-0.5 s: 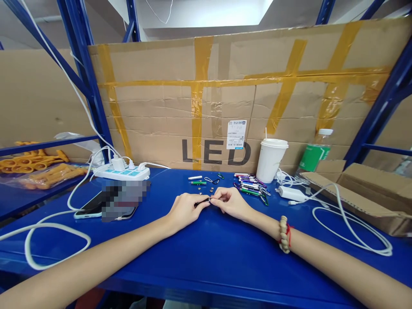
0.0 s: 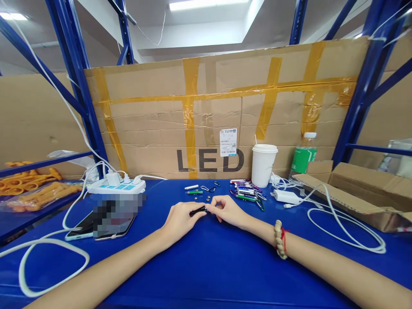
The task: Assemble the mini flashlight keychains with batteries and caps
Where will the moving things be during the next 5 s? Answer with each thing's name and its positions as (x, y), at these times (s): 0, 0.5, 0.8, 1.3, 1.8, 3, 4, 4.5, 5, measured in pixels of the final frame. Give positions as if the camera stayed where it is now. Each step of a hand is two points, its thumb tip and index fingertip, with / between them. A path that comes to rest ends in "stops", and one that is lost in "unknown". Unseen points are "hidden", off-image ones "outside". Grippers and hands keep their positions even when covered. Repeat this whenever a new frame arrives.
left hand: (205, 211)/(210, 206) (203, 208)/(209, 205) (202, 207)/(205, 204) (202, 208)/(205, 204) (203, 208)/(205, 205) (204, 207)/(206, 205) (203, 206)/(206, 211) (204, 212)/(206, 220) (204, 212)/(209, 211)
right hand: (203, 207)/(213, 212) (204, 206)/(209, 214) (204, 206)/(207, 212) (203, 207)/(206, 207) (204, 207)/(204, 205) (205, 205)/(202, 201) (205, 209)/(204, 205) (206, 214)/(208, 214) (204, 212)/(211, 215)

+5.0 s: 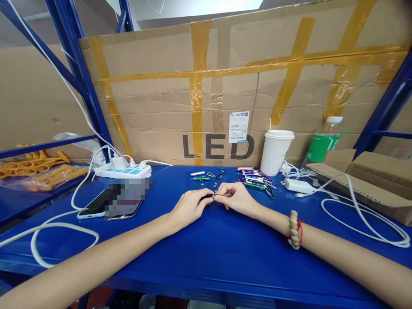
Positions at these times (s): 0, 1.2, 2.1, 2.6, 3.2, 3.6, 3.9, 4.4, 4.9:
black mini flashlight: (208, 197) (204, 194) (220, 185) (215, 186) (218, 191) (220, 192) (219, 191) (215, 189) (219, 191)
black flashlight end cap: (214, 196) (212, 192) (225, 181) (221, 183) (223, 187) (225, 190) (224, 188) (221, 185) (223, 188)
left hand: (212, 198)/(217, 197) (211, 195)/(212, 193) (223, 184)/(226, 185) (221, 184)/(224, 185) (220, 190)/(225, 194) (222, 192)/(228, 195) (221, 191)/(226, 191) (220, 189)/(224, 188) (220, 189)/(224, 197)
right hand: (213, 198)/(219, 201) (213, 193)/(211, 194) (226, 183)/(225, 184) (224, 184)/(220, 185) (224, 189)/(224, 190) (224, 192)/(229, 196) (223, 190)/(228, 194) (223, 185)/(222, 188) (224, 189)/(224, 191)

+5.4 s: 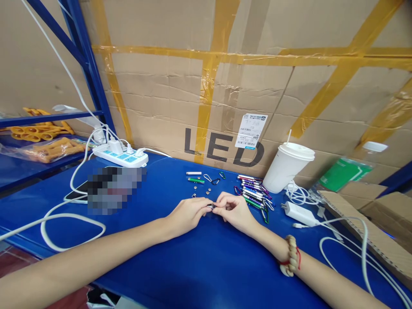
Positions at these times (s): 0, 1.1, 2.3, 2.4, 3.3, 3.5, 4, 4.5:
black mini flashlight: (210, 206) (207, 203) (201, 197) (200, 196) hidden hidden hidden hidden
black flashlight end cap: (214, 206) (212, 203) (208, 195) (206, 194) hidden hidden hidden hidden
black carabiner clip: (216, 181) (216, 181) hidden hidden hidden hidden (216, 193) (217, 193)
left hand: (209, 207)/(214, 211) (211, 205)/(217, 205) (207, 196)/(209, 202) (207, 197)/(208, 201) (198, 182)/(198, 193) (197, 180)/(199, 192) (196, 178)/(198, 189) unknown
right hand: (211, 210)/(220, 214) (211, 204)/(216, 208) (215, 192)/(214, 179) (214, 191)/(215, 179) (215, 194)/(217, 200) (220, 193)/(220, 198) (219, 196)/(215, 192) (214, 195)/(214, 195)

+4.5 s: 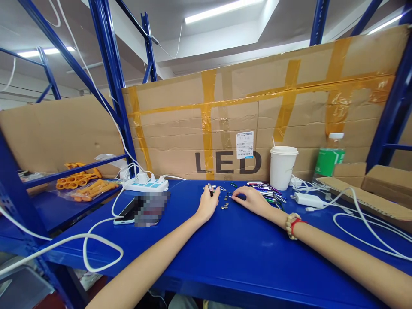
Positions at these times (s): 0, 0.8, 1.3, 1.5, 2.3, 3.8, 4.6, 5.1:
black mini flashlight: hidden (217, 192) (218, 195) (218, 195) (219, 194) (218, 193) (225, 201) (233, 208)
black flashlight end cap: hidden (217, 187) (219, 190) (218, 190) (220, 189) (221, 190) (231, 201) (238, 208)
black carabiner clip: (234, 197) (231, 200) (229, 203) (229, 203) (228, 199) (227, 194) (229, 199) (240, 207)
right hand: (233, 197)/(233, 198) (227, 202)/(222, 196) (227, 206)/(227, 208) (226, 206)/(228, 209) (228, 199)/(228, 204) (227, 198)/(222, 195) (228, 197)/(223, 194) (241, 194)/(238, 191)

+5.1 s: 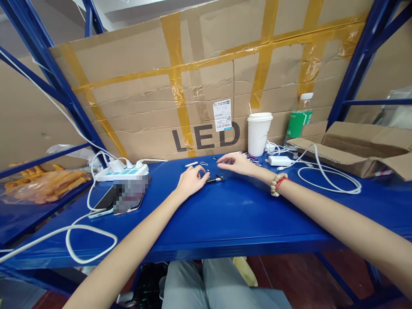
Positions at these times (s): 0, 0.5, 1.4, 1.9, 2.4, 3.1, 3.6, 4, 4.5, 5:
black mini flashlight: (213, 180) (224, 176) hidden hidden hidden hidden hidden hidden hidden hidden
green mini flashlight: (194, 168) (194, 168) (194, 168) (190, 171) (189, 165) (201, 169) (197, 172) (196, 173) (197, 173) (201, 173)
silver button battery: hidden hidden hidden hidden hidden (216, 178) (212, 179) (212, 178) (213, 178) (206, 170)
left hand: (208, 173)/(206, 174) (201, 172)/(202, 172) (191, 168)/(196, 165) (192, 173)/(196, 170) (188, 168)/(191, 164) (202, 170)/(205, 170) (195, 171)/(201, 172) (195, 172)/(202, 173) (203, 171)/(202, 174) (208, 173)/(209, 174)
right hand: (219, 166)/(217, 164) (229, 180)/(230, 178) (214, 179)/(207, 169) (208, 184)/(199, 179) (210, 179)/(206, 176) (215, 172)/(214, 172) (212, 179)/(213, 179) (214, 181)/(211, 180) (212, 180)/(212, 180) (206, 170)/(205, 170)

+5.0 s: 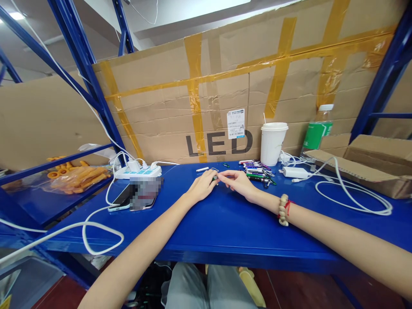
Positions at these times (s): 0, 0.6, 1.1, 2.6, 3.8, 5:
right hand: (218, 175)/(216, 176) (219, 179)/(217, 179) (219, 181)/(215, 175) (219, 184)/(215, 178) (221, 187)/(218, 187) (219, 177)/(217, 175)

